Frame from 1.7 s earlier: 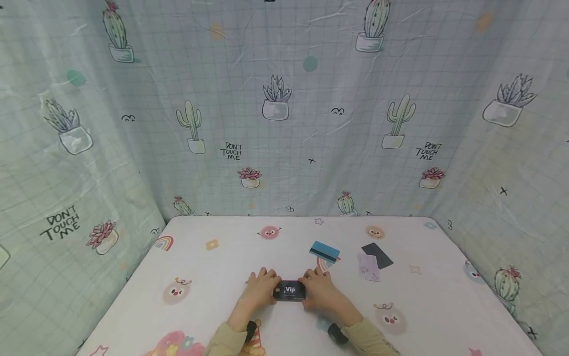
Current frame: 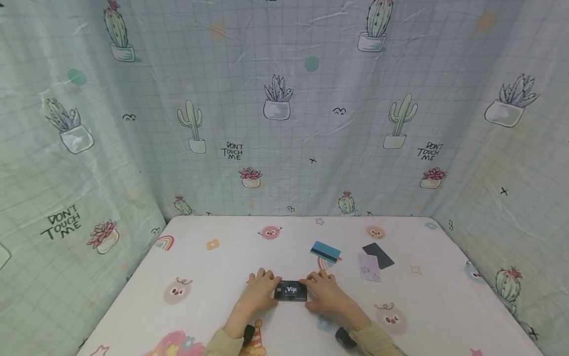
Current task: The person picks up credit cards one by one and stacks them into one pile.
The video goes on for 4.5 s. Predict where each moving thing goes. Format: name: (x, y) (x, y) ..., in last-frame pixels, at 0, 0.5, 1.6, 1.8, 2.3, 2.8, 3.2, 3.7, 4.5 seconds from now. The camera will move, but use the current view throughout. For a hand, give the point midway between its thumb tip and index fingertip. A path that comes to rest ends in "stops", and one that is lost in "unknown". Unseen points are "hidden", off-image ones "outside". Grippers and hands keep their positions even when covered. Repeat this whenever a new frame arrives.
left hand: (277, 292) (283, 289) (299, 276) (303, 273) (306, 265) (312, 258) (313, 256) (318, 252) (318, 254)
right hand: (299, 295) (306, 294) (323, 282) (326, 278) (326, 270) (328, 264) (327, 261) (329, 256) (328, 255)

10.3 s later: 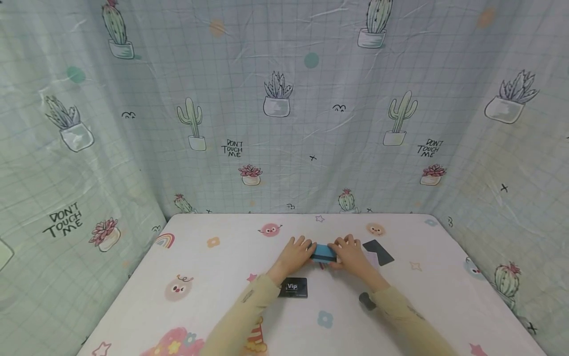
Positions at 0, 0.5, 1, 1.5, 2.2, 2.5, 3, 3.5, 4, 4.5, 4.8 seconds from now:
blue card with black stripe: (325, 253) (322, 255) (318, 260) (313, 266) (305, 276) (302, 279) (296, 282) (293, 284) stops
left hand: (314, 253) (312, 256) (308, 261) (303, 268) (295, 279) (291, 282) (286, 285) (282, 288) stops
right hand: (327, 255) (326, 258) (321, 262) (317, 269) (310, 278) (306, 281) (301, 283) (300, 287) stops

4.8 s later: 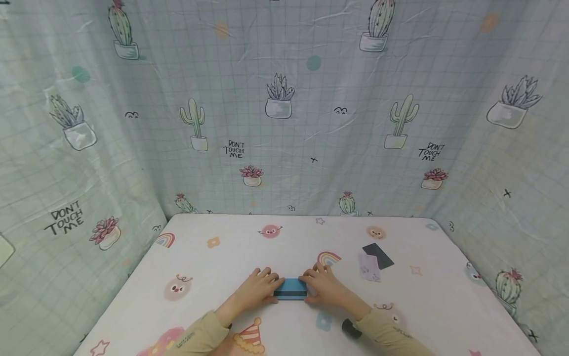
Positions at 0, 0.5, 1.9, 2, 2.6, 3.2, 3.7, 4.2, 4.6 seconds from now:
left hand: (280, 292) (281, 292) (279, 292) (279, 292) (279, 292) (284, 292) (296, 293) (315, 290) (332, 282)
right hand: (300, 290) (300, 291) (299, 292) (299, 292) (301, 294) (310, 293) (326, 289) (346, 282) (360, 277)

